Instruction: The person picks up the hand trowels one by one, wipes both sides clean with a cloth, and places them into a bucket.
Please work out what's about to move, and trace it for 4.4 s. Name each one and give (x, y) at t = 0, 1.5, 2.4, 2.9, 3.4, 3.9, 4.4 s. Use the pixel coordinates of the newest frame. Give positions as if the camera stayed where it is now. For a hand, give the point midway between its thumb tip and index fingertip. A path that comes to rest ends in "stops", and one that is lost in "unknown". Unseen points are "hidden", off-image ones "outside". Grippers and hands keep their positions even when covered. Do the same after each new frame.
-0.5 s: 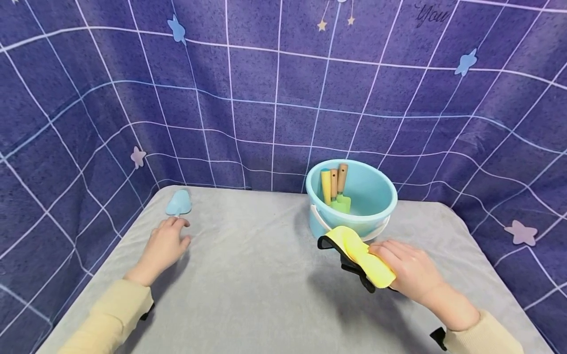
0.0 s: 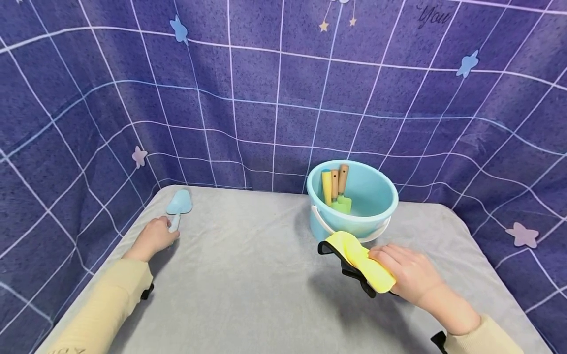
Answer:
light blue hand trowel: (178, 210) (177, 211) (183, 214) (192, 215) (205, 219) (226, 224) (246, 229)
yellow and gray cloth: (359, 262) (357, 262) (364, 259) (368, 258) (367, 253) (367, 250) (364, 242)
left hand: (168, 231) (165, 232) (166, 231) (172, 233) (184, 232) (201, 237) (221, 237)
right hand: (367, 262) (368, 261) (371, 257) (375, 257) (375, 252) (374, 247) (372, 238)

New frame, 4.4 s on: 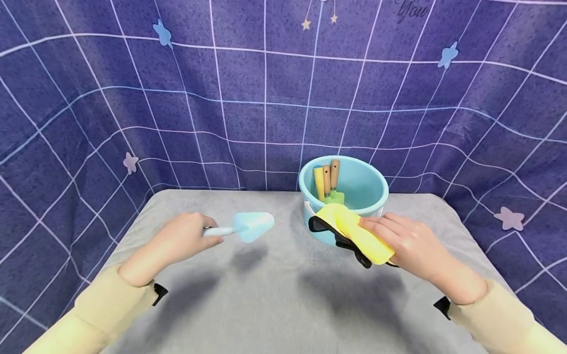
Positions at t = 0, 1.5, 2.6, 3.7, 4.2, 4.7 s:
light blue hand trowel: (238, 228) (276, 235) (278, 237) (288, 242) (294, 244) (286, 246)
yellow and gray cloth: (353, 234) (334, 244) (335, 243) (344, 244) (350, 242) (354, 243)
left hand: (215, 237) (272, 247) (278, 250) (275, 249) (270, 248) (258, 250)
right hand: (361, 230) (331, 233) (321, 236) (328, 239) (336, 237) (341, 238)

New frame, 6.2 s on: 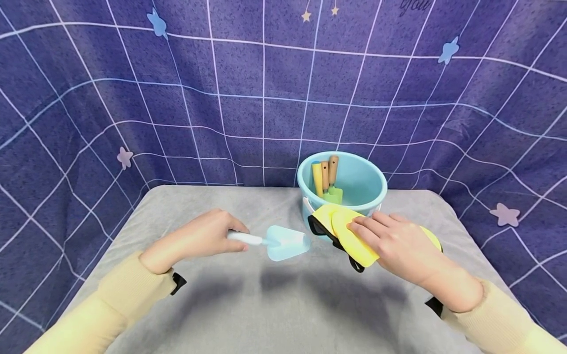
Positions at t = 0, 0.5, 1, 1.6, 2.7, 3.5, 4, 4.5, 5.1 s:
light blue hand trowel: (269, 242) (278, 240) (271, 238) (275, 239) (284, 244) (289, 249) (278, 246) (272, 245) (269, 247)
yellow and gray cloth: (361, 238) (352, 241) (334, 246) (332, 249) (338, 251) (347, 251) (354, 252) (362, 253) (369, 249)
left hand: (242, 247) (250, 245) (263, 245) (267, 250) (272, 250) (260, 254) (250, 252) (244, 251) (241, 253)
right hand: (357, 230) (341, 230) (326, 233) (318, 244) (326, 248) (336, 248) (343, 248) (349, 248) (357, 241)

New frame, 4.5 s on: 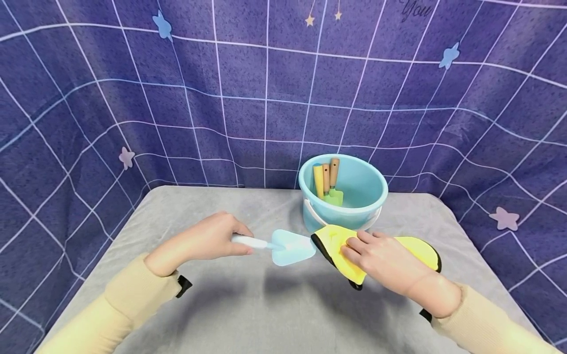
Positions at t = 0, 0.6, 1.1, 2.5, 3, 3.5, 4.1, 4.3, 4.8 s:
light blue hand trowel: (274, 246) (271, 247) (278, 251) (278, 240) (279, 240) (286, 243) (290, 248) (286, 251) (278, 251)
yellow and gray cloth: (363, 255) (371, 250) (368, 240) (330, 246) (332, 246) (338, 246) (349, 247) (353, 250) (360, 253)
left hand: (246, 252) (243, 253) (248, 255) (268, 250) (270, 249) (269, 248) (261, 252) (256, 255) (249, 256)
right hand: (350, 250) (358, 242) (359, 230) (320, 242) (321, 244) (327, 246) (337, 245) (340, 246) (346, 248)

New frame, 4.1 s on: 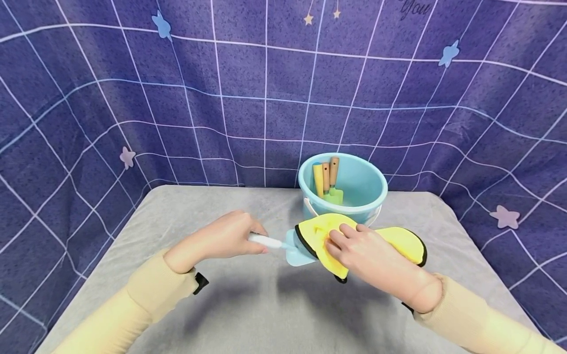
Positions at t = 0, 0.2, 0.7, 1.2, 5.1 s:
light blue hand trowel: (290, 247) (285, 249) (277, 250) (273, 238) (296, 239)
yellow and gray cloth: (348, 246) (352, 248) (359, 251) (360, 250) (346, 261)
left hand: (260, 251) (256, 254) (248, 255) (243, 243) (264, 248)
right hand: (336, 244) (339, 245) (345, 247) (347, 243) (350, 248)

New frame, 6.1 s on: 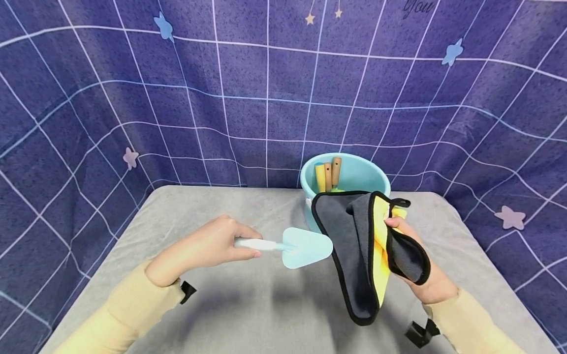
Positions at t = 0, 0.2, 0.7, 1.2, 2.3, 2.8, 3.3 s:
light blue hand trowel: (285, 247) (282, 246) (278, 233) (298, 226) (317, 234) (312, 240) (303, 242)
yellow and gray cloth: (367, 251) (371, 251) (367, 254) (349, 260) hidden (346, 269) (354, 264)
left hand: (255, 252) (252, 252) (247, 242) (265, 234) (284, 243) (280, 249) (272, 251)
right hand: (373, 223) (377, 223) (374, 228) (355, 240) unknown

